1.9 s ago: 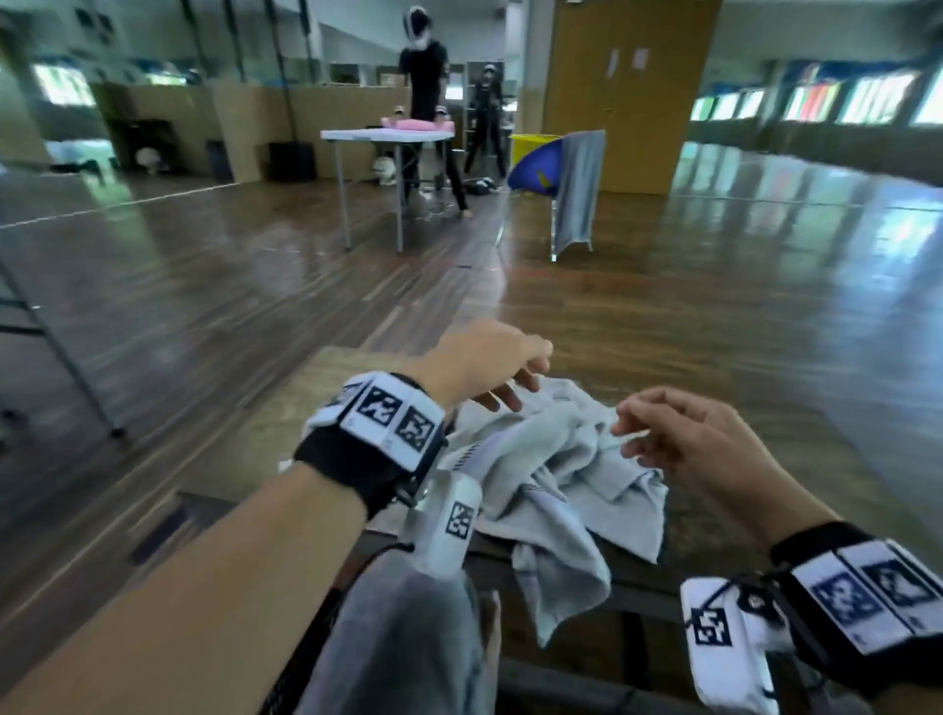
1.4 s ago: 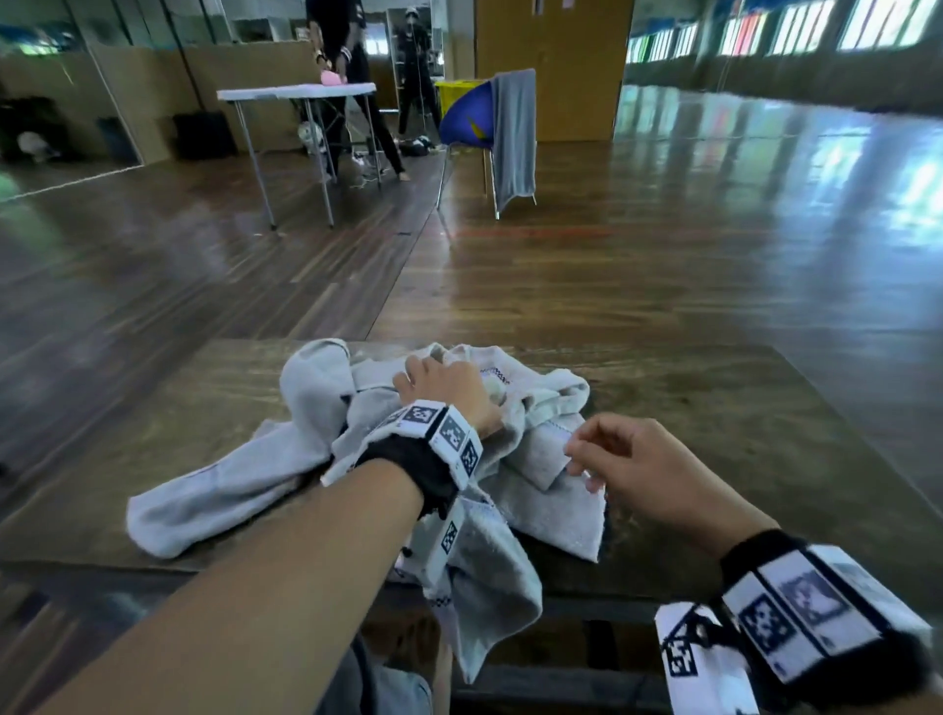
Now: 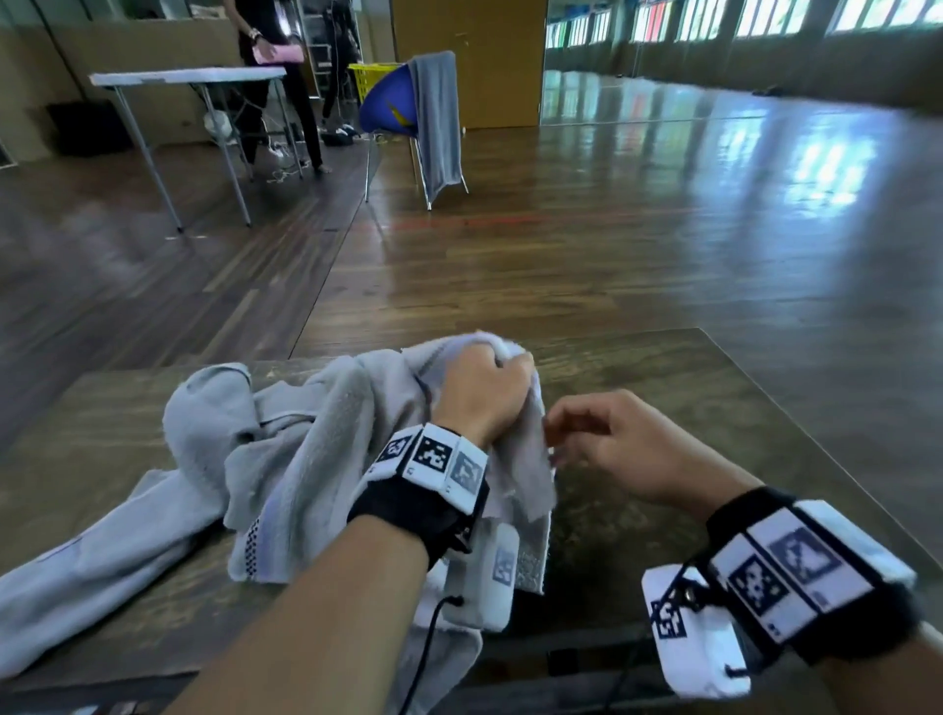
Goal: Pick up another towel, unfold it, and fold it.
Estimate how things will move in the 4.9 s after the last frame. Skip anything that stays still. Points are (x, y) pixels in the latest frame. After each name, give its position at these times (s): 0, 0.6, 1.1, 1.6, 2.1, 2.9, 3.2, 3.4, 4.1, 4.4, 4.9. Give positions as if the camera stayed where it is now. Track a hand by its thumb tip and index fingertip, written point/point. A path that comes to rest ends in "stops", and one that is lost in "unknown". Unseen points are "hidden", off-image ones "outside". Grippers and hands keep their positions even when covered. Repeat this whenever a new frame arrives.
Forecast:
light grey towel with checkered stripe: (508, 435) (580, 437) (584, 402) (569, 422) (583, 434) (573, 440) (575, 449) (583, 459) (592, 443) (576, 454) (587, 501)
left hand: (525, 359)/(522, 389) (582, 392)/(569, 409) (473, 437)/(454, 434) (606, 414)/(595, 403) (605, 439)/(626, 433) (512, 383)/(503, 378) (552, 436)/(538, 410) (590, 437)/(580, 433) (498, 354)/(494, 375) (571, 468)/(547, 484) (598, 518)/(572, 524)
right hand: (569, 446)/(544, 446) (650, 384)/(622, 384) (628, 368)/(611, 339) (566, 467)/(556, 448) (632, 448)/(614, 432) (614, 400)/(656, 373) (626, 409)/(668, 426) (584, 432)/(618, 418) (724, 408)/(718, 414) (648, 456)/(654, 469) (617, 493)/(613, 496)

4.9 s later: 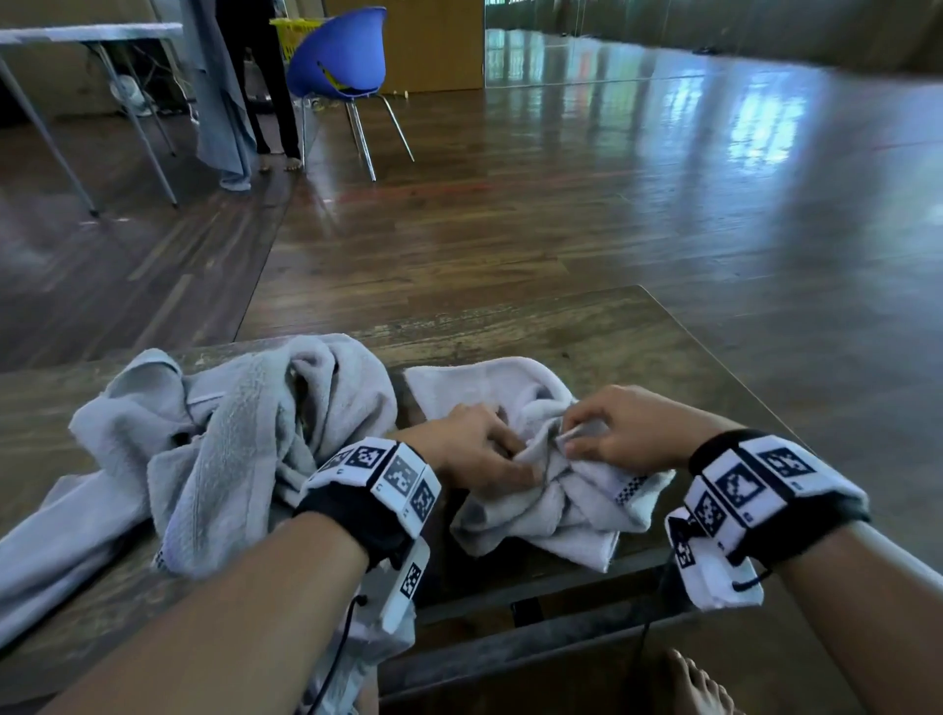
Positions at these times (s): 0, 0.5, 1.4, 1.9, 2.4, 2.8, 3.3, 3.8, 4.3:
light grey towel with checkered stripe: (533, 460) (535, 532) (506, 282) (528, 261) (557, 302) (561, 355) (571, 414) (564, 437) (562, 487)
left hand: (543, 474)/(519, 483) (542, 494)/(511, 495) (405, 264)/(416, 257) (428, 271)/(438, 257) (457, 320)/(466, 316) (455, 392)/(446, 395) (453, 412)/(434, 431) (462, 430)/(445, 427) (454, 460)/(431, 473)
right hand: (561, 449)/(558, 452) (548, 473)/(543, 475) (609, 251)/(611, 233) (659, 238)/(668, 212) (676, 292)/(683, 272) (699, 390)/(697, 397) (726, 433)/(730, 443) (681, 424)/(692, 443) (688, 476)/(691, 489)

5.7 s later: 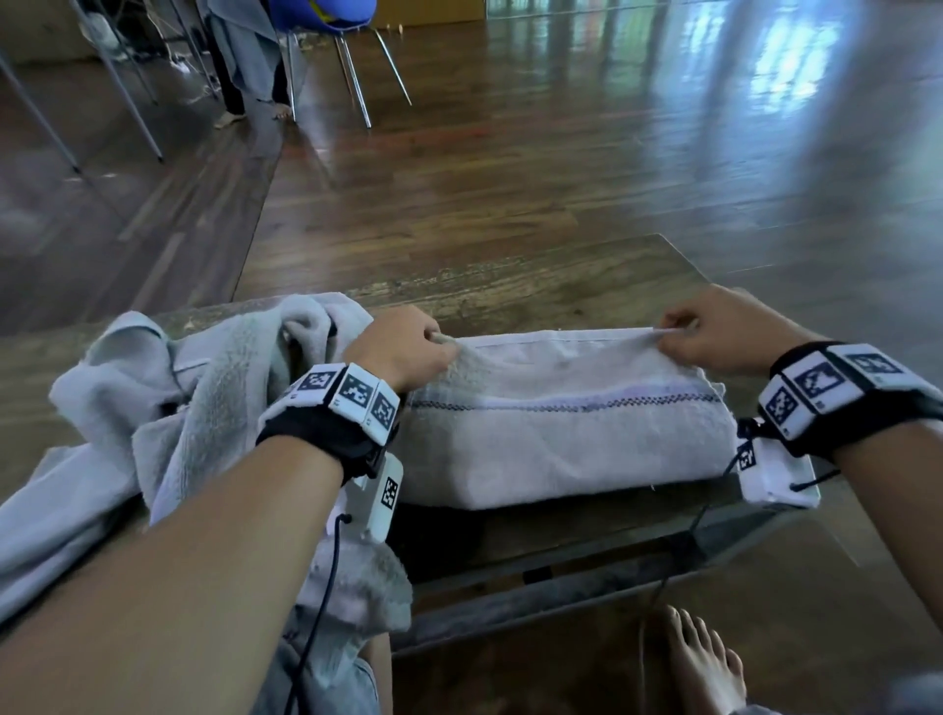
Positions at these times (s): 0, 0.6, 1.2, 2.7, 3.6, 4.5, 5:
light grey towel with checkered stripe: (560, 416) (555, 404) (570, 402) (569, 409) (565, 412) (570, 424) (602, 182)
left hand: (438, 347)/(419, 354) (449, 358)/(439, 363) (445, 339)/(427, 349) (433, 328)/(429, 343) (433, 347)/(436, 341) (429, 348)/(429, 367) (384, 156)/(392, 152)
right hand: (661, 341)/(668, 358) (644, 350)/(645, 344) (676, 345)/(675, 329) (665, 345)/(690, 334) (680, 342)/(692, 330) (681, 352)/(693, 365) (826, 132)/(846, 127)

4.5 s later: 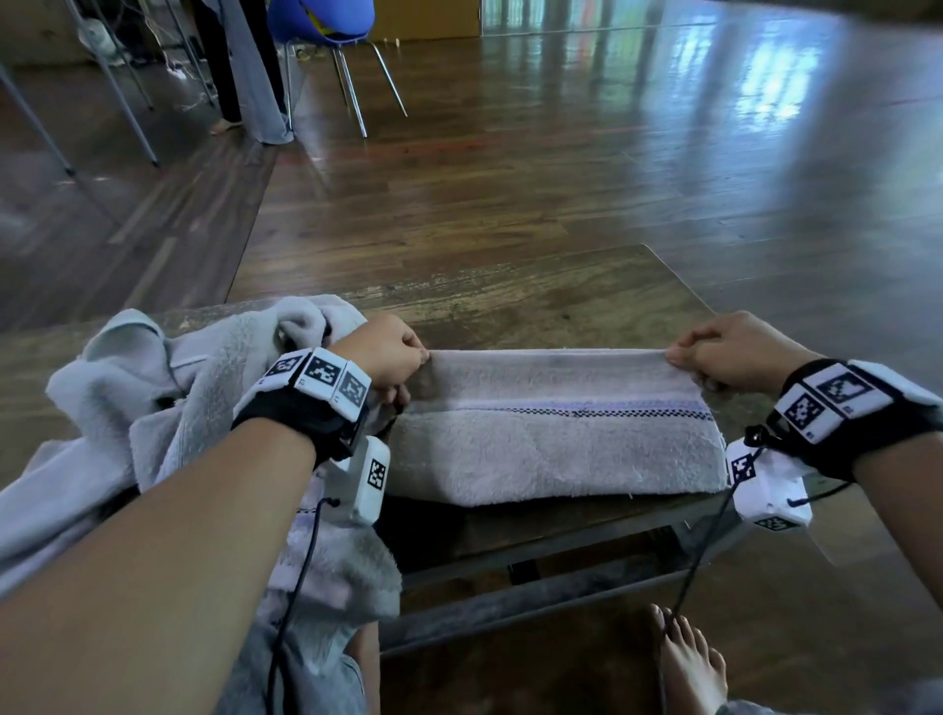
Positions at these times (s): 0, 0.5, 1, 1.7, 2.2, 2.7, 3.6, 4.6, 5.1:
light grey towel with checkered stripe: (557, 423) (585, 191) (557, 359) (562, 402) (567, 350) (551, 353) (551, 351) (550, 402) (549, 402)
left hand: (422, 349)/(421, 367) (383, 163)/(390, 160) (418, 383)/(418, 401) (443, 340)/(440, 349) (443, 299)/(442, 291) (412, 385)/(419, 375) (419, 353)/(387, 372) (551, 445)/(533, 367) (517, 478)/(495, 361)
right hand: (664, 356)/(675, 368) (788, 150)/(804, 146) (711, 392)/(717, 399) (667, 356)/(679, 364) (692, 289)/(696, 288) (682, 385)/(698, 383) (699, 348)/(711, 371) (535, 422)/(533, 369) (552, 435)/(578, 350)

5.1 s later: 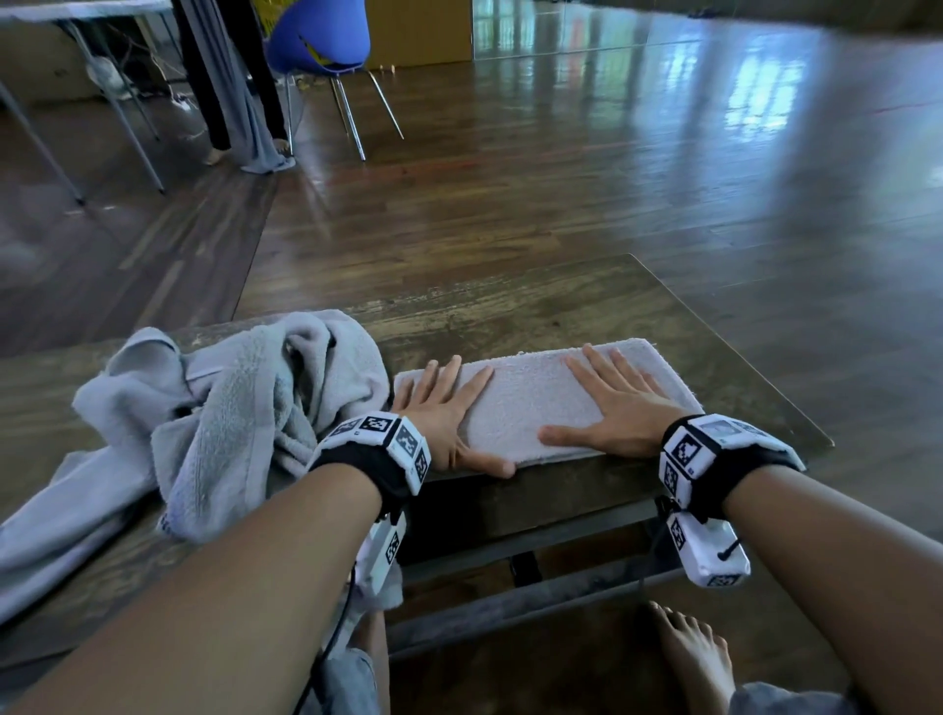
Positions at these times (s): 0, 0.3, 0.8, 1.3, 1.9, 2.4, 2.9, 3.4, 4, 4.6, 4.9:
light grey towel with checkered stripe: (539, 402) (535, 405) (543, 414) (556, 407) (567, 383) (549, 427) (547, 425) (536, 432) stops
left hand: (511, 473)/(489, 366) (495, 479)/(468, 369) (491, 408)/(479, 405) (454, 451)/(510, 419) (516, 359)/(501, 390) (512, 390)/(478, 406) (503, 384)/(475, 399) (485, 369)/(479, 365) (540, 462)/(519, 381) (524, 413)/(487, 358) (523, 403)/(484, 389)
right hand: (543, 432)/(566, 354) (579, 424)/(612, 354) (541, 462)/(546, 409) (644, 446)/(582, 378) (587, 479)/(569, 413) (583, 405)/(585, 402) (590, 391)/(606, 411) (584, 409)/(609, 411) (525, 429)/(528, 375) (528, 416)/(579, 369) (540, 406)/(575, 367)

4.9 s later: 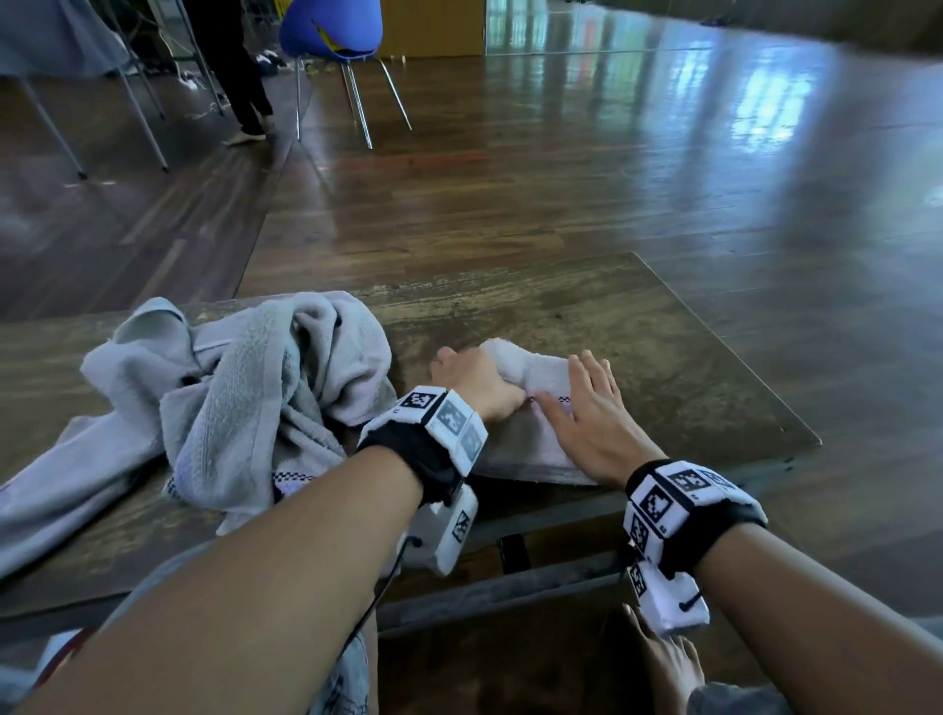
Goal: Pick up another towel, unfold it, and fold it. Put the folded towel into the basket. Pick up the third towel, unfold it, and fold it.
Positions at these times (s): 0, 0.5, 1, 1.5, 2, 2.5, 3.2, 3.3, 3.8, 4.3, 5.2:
light grey towel with checkered stripe: (533, 413) (353, 272) outside outside outside outside hidden hidden hidden hidden hidden
grey terry towel with checkered stripe: (273, 405) (273, 405) (273, 405) (273, 405) (273, 405) (273, 405) (326, 390) (337, 395) (409, 330) (378, 223) (332, 361)
pale grey towel: (115, 420) (115, 420) (115, 420) (115, 420) (115, 420) (115, 420) (115, 420) (115, 420) (310, 385) (480, 354) (464, 368)
left hand: (523, 389)/(486, 375) (301, 233)/(302, 229) outside outside outside outside (255, 440)/(205, 456) (258, 440)/(228, 440) (386, 154)/(403, 178) (254, 44)/(287, 79) (325, 100)/(347, 146)
right hand: (540, 392)/(575, 357) (399, 258)/(453, 202) outside outside/(112, 694) outside/(150, 707) outside (280, 332)/(295, 351) (326, 363)/(345, 380) (370, 453)/(405, 381) (552, 267)/(544, 285) (500, 291)/(508, 273)

